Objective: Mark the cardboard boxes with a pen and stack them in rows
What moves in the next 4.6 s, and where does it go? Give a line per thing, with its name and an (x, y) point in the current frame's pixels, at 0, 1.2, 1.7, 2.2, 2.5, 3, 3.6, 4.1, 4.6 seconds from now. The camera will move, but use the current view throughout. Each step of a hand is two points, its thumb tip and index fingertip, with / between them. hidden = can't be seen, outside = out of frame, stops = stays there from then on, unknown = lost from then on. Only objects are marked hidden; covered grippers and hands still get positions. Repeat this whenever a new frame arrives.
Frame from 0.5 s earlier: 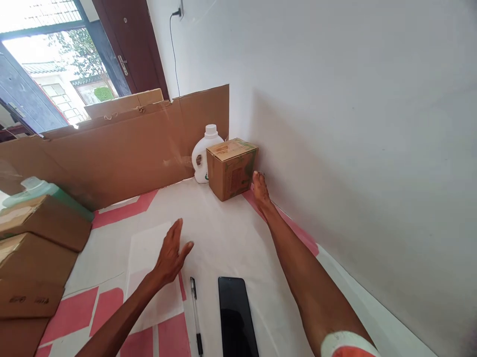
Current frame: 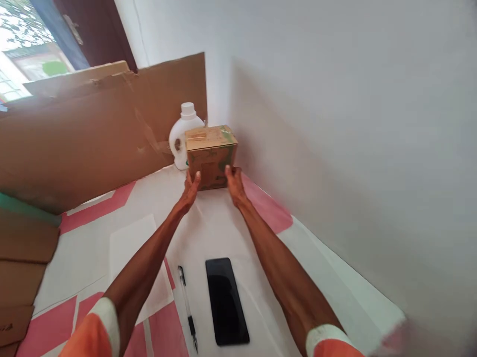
cardboard box with green coconut print: (211, 157) (112, 310) (111, 356) outside outside outside outside hidden hidden
right hand: (228, 165)/(223, 165) outside/(124, 354) outside outside outside outside unknown

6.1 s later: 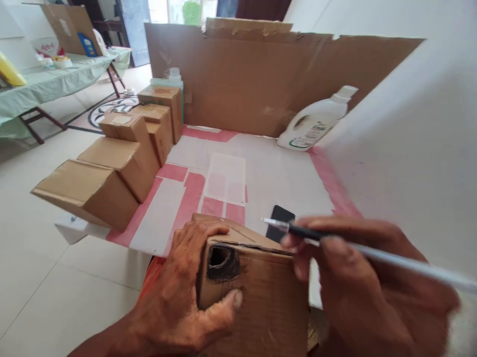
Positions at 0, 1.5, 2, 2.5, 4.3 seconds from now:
cardboard box with green coconut print: (253, 293) (238, 288) (237, 287) (235, 287) (222, 217)
black smartphone: (279, 220) (329, 239) (233, 316) (413, 259) (301, 247)
left hand: (237, 290)/(238, 234) (217, 246)/(207, 215) unknown

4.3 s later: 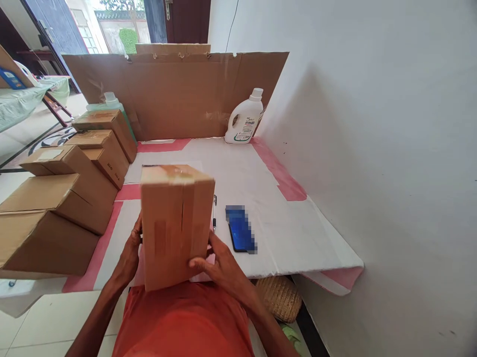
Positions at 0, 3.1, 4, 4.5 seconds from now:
cardboard box with green coconut print: (176, 226) hidden (262, 130) (262, 130)
plain brown cardboard box: (41, 245) (41, 245) (183, 179) (181, 182)
left hand: (139, 228)/(152, 217) outside (171, 200)/(161, 186) (171, 209)/(164, 198)
right hand: (186, 258)/(190, 224) (86, 265)/(84, 235) (191, 192)/(197, 179) (193, 206)/(199, 189)

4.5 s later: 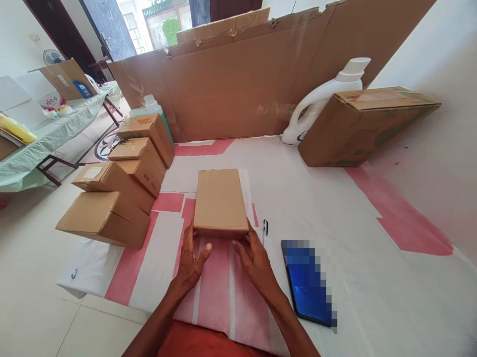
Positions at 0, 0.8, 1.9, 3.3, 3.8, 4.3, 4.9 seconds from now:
plain brown cardboard box: (221, 202) (224, 222) (219, 303) (215, 302) (216, 301) (218, 303) (214, 299)
pen with black grip: (265, 234) (265, 234) (265, 234) (265, 234) (303, 252) (266, 254) (261, 224)
left hand: (207, 242)/(199, 221) (217, 273)/(188, 232) (210, 252)/(214, 231) (235, 248)/(239, 251) (238, 272)/(221, 236) (239, 272)/(220, 241) (234, 268)/(219, 238)
right hand: (235, 239)/(244, 215) (267, 227)/(248, 204) (241, 242)/(236, 235) (277, 252)/(278, 258) (269, 238)/(271, 241) (239, 245)/(239, 247) (255, 241)/(259, 239)

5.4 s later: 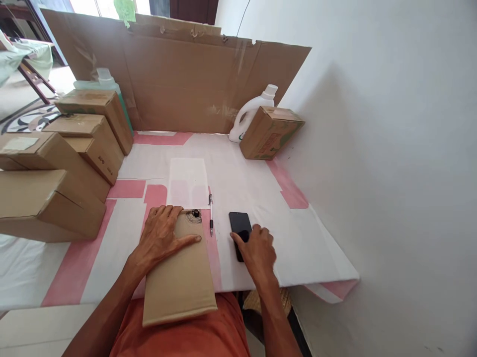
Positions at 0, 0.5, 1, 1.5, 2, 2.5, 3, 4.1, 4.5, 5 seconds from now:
plain brown cardboard box: (180, 270) (172, 300) (152, 340) (148, 333) (176, 285) (176, 274) (172, 270) (246, 150) (301, 140) (290, 137)
black smartphone: (241, 234) (242, 238) (203, 268) (199, 273) (239, 233) (235, 234) (236, 229) stops
left hand: (197, 236)/(185, 213) (201, 251)/(186, 221) (177, 243)/(184, 237) (177, 237)/(182, 221) (197, 240)/(184, 215) (177, 223)/(169, 199) unknown
right hand: (234, 233)/(246, 230) (234, 238)/(235, 234) (220, 248)/(175, 266) (206, 252)/(172, 263) (248, 221)/(254, 241) (242, 232)/(242, 234) (199, 301)/(197, 252) (233, 190)/(233, 189) (284, 171)/(286, 170) (282, 161)/(285, 158)

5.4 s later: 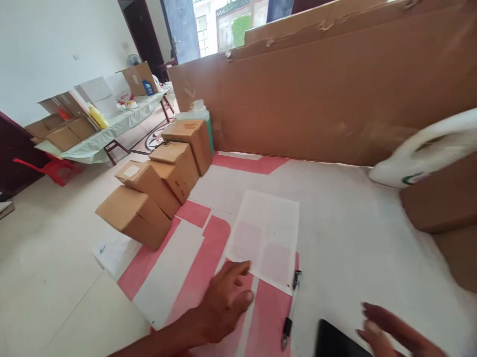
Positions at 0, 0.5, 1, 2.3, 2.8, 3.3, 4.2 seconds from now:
plain brown cardboard box: (134, 217) (134, 217) (208, 265) outside outside outside outside
pen with black grip: (291, 309) (291, 309) (291, 309) (291, 309) (291, 309) (291, 309) (284, 289)
left hand: (251, 292)/(251, 261) (85, 229)/(109, 215) (160, 321)/(171, 276) outside/(174, 272) outside outside outside/(182, 322)

